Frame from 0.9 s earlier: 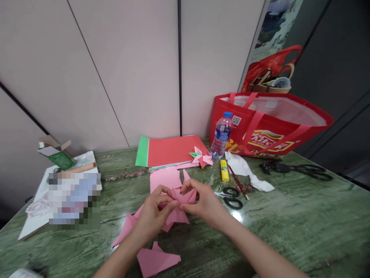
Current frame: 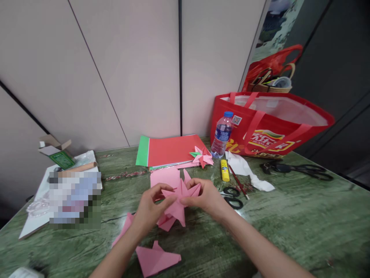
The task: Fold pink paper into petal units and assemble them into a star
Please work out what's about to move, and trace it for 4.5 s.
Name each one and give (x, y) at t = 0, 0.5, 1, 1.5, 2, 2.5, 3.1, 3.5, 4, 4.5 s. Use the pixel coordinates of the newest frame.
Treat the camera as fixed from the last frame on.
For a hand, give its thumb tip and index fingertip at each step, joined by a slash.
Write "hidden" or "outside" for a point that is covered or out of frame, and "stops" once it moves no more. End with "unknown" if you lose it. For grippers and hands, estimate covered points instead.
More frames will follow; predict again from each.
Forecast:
partly assembled pink paper star: (179, 200) (178, 206) (176, 215) (176, 206) (190, 181) (192, 180) (191, 179) (181, 216) (177, 223) (182, 203)
folded pink paper petal unit: (187, 178) (187, 178) (187, 178) (187, 178) (187, 178) (187, 178) (176, 205) (169, 201) (169, 200) (162, 194)
left hand: (176, 196)/(175, 195) (178, 201)/(176, 203) (180, 208)/(176, 214) (177, 199)/(175, 203) (165, 185)/(166, 183) (171, 190)/(171, 187) (177, 193)/(179, 194) (165, 182)/(171, 180) (169, 191)/(169, 185) (164, 186)/(158, 177)
right hand: (181, 203)/(188, 194) (180, 209)/(189, 200) (180, 221)/(180, 212) (179, 208)/(184, 206) (192, 181)/(192, 180) (191, 179)/(191, 179) (194, 180)/(190, 178) (186, 222)/(183, 217) (179, 233)/(179, 226) (178, 210)/(181, 208)

